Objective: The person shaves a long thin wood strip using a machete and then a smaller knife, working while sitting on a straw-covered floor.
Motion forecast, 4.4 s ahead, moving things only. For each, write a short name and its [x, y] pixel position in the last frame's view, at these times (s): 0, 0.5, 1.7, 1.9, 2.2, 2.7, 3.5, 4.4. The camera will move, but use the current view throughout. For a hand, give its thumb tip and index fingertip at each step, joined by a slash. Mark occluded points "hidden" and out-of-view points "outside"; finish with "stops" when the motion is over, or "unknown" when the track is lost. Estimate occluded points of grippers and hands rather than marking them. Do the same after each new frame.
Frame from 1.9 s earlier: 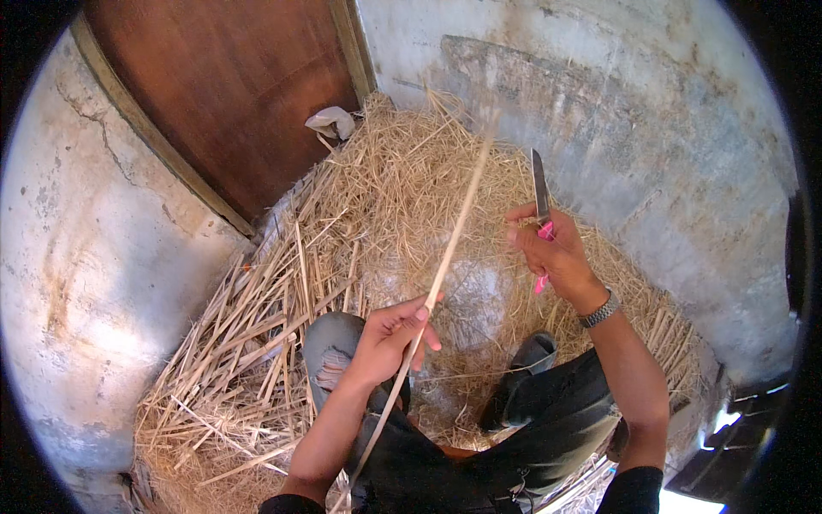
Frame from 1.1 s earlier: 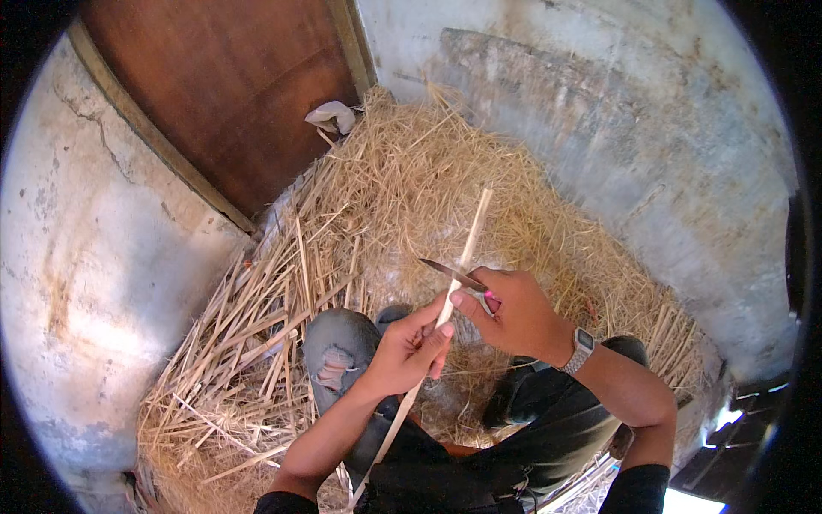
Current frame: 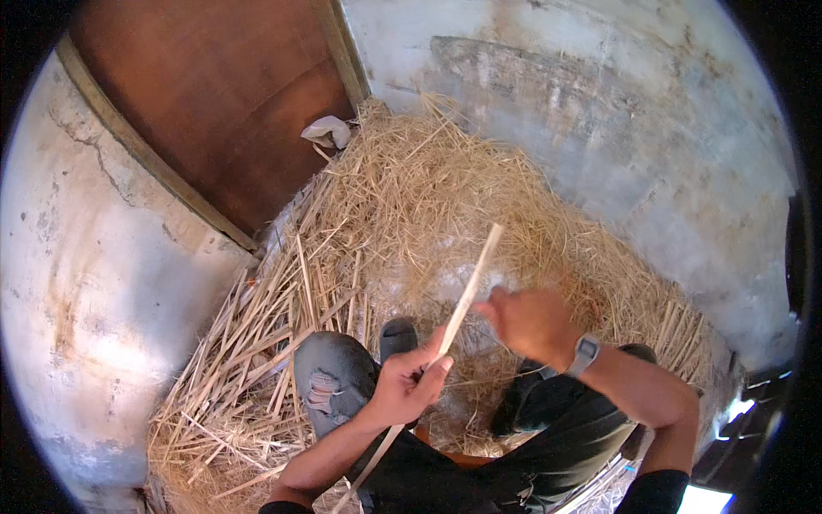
long thin wood strip: [433, 364] [432, 351] [426, 356] [425, 352] [425, 356] [439, 349] [421, 334] [428, 344]
small knife with pink handle: [489, 306] [453, 318] [494, 257] [465, 317] [558, 204] [524, 247] [485, 402] [465, 257]
left hand: [445, 370]/[448, 329] [445, 355]/[446, 312] [436, 356]/[433, 322] [433, 354]/[430, 324] [437, 358]/[435, 328] [446, 358]/[446, 327] [427, 341]/[428, 312] [439, 351]/[438, 323]
right hand: [489, 296]/[512, 300] [461, 316]/[487, 313] [482, 279]/[507, 283] [471, 311]/[495, 313] [548, 210]/[557, 232] [502, 268]/[520, 272] [496, 422]/[505, 409] [483, 276]/[463, 259]

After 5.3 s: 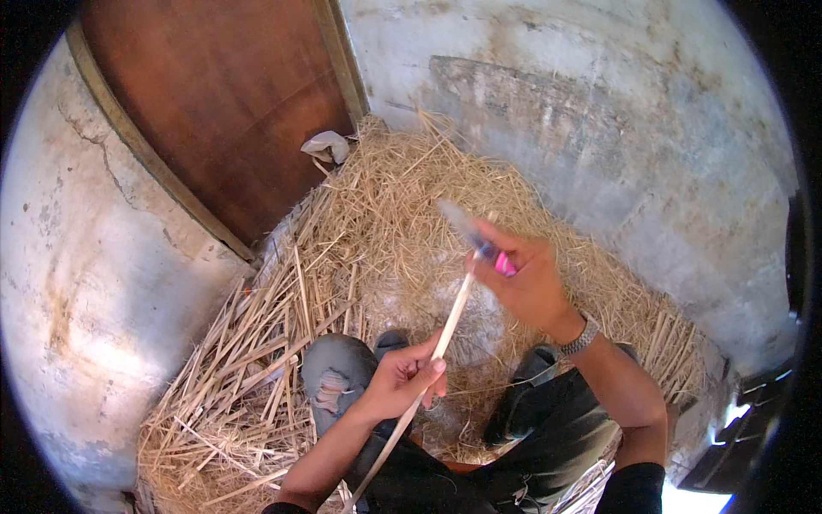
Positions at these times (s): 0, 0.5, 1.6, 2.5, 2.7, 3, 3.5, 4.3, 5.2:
long thin wood strip: [439, 352] [440, 339] [439, 306] [458, 302] [430, 290] [449, 296] [437, 316] [431, 319] [428, 289]
small knife with pink handle: [485, 248] [486, 236] [490, 249] [484, 254] [443, 334] [520, 207] [443, 300] [444, 296] [422, 311]
left hand: [442, 365]/[448, 330] [428, 377]/[435, 350] [435, 343]/[436, 310] [444, 357]/[450, 321] [425, 335]/[429, 307] [434, 347]/[438, 315] [429, 351]/[436, 332] [425, 353]/[433, 331] [423, 341]/[423, 311]
right hand: [473, 262]/[474, 220] [500, 240]/[490, 218] [483, 260]/[479, 237] [470, 279]/[483, 276] [444, 349]/[453, 335] [510, 228]/[507, 212] [459, 322]/[437, 287] [456, 314]/[439, 273] [435, 324]/[412, 290]

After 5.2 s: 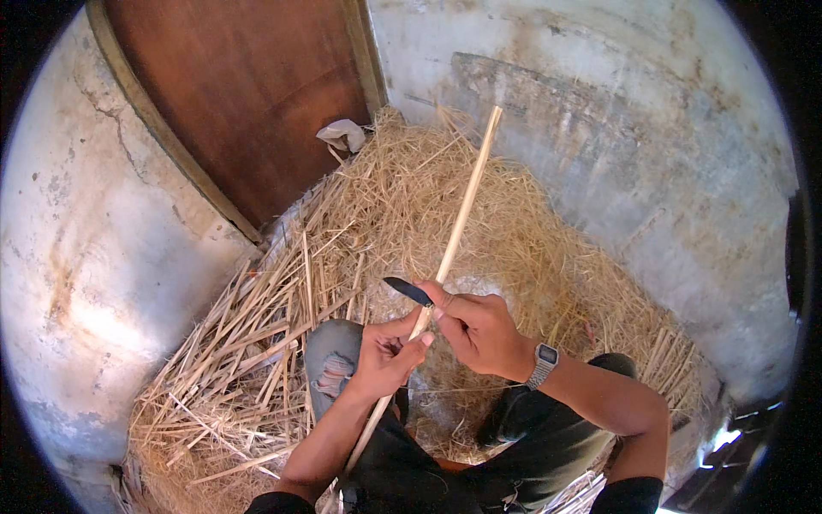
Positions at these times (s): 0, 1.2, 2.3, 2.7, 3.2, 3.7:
long thin wood strip: [438, 283] [455, 285] [455, 276] [453, 286] [459, 276] [448, 276]
small knife with pink handle: [430, 303] [484, 262] [484, 233] [475, 252] [434, 331] [466, 265]
left hand: [429, 335]/[431, 304] [436, 342]/[441, 307] [427, 344]/[445, 320] stops
right hand: [442, 318]/[422, 282] [469, 277]/[478, 279] [486, 252]/[495, 264] [479, 267]/[487, 277] [454, 327]/[458, 329] [459, 292]/[464, 293]

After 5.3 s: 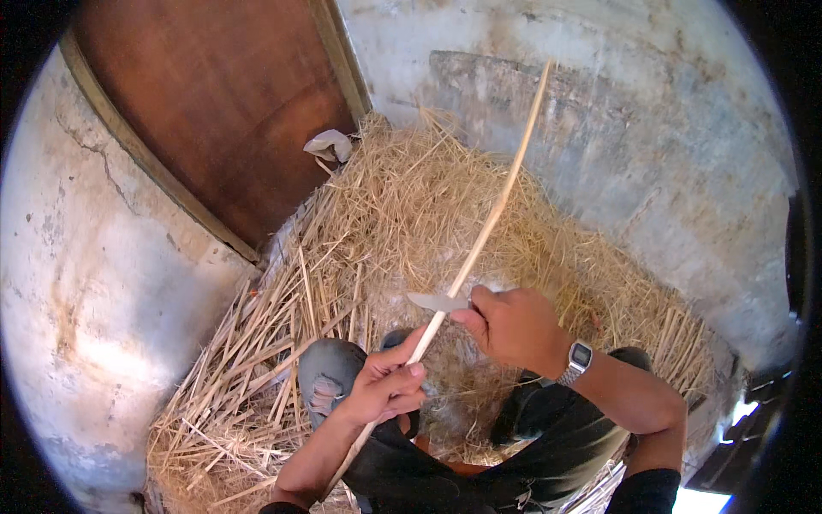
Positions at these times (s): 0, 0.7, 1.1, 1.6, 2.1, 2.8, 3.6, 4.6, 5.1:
long thin wood strip: [469, 263] [490, 262] [464, 265] [422, 280] [446, 270] [433, 281] [452, 275] [451, 266] [438, 277]
small knife with pink handle: [465, 306] [569, 209] [474, 291] [444, 279] [434, 325] [463, 271] [489, 263] [525, 216] [433, 345]
left hand: [418, 372]/[429, 326] [412, 392]/[427, 347] [421, 371]/[429, 328] [405, 356]/[411, 324] [421, 365]/[421, 325] [418, 360]/[411, 324] [421, 365]/[424, 331] [404, 373]/[418, 335] [417, 361]/[425, 329]
right hand: [455, 318]/[484, 313] [546, 210]/[540, 224] [447, 303]/[465, 295] [445, 285]/[468, 283] [436, 329]/[458, 325] [451, 293]/[478, 295] [490, 255]/[505, 270] [526, 217]/[537, 238] [429, 351]/[451, 346]

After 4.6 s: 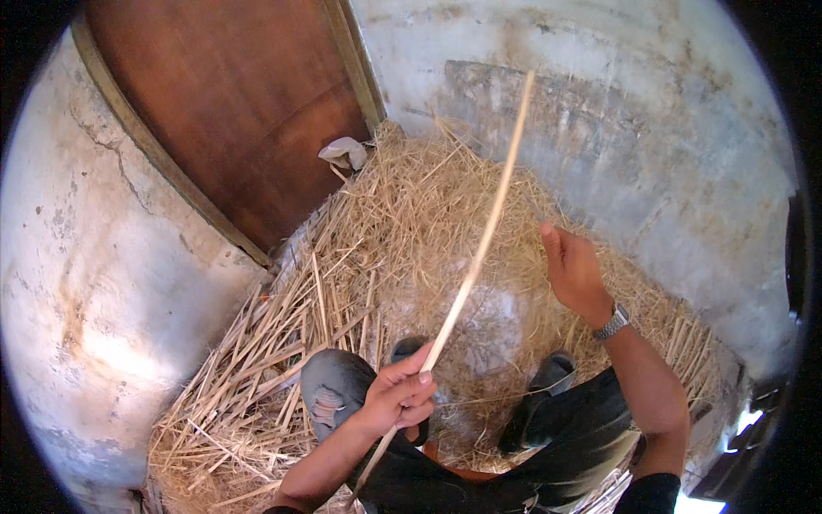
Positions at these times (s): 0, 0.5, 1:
long thin wood strip: [473, 272] [459, 284] [470, 282]
small knife with pink handle: [545, 225] [452, 350] [537, 247]
left hand: [424, 378]/[439, 340] [436, 366]/[445, 334] [440, 377]/[442, 335]
right hand: [546, 226]/[555, 246] [449, 356]/[469, 352] [529, 255]/[535, 269]

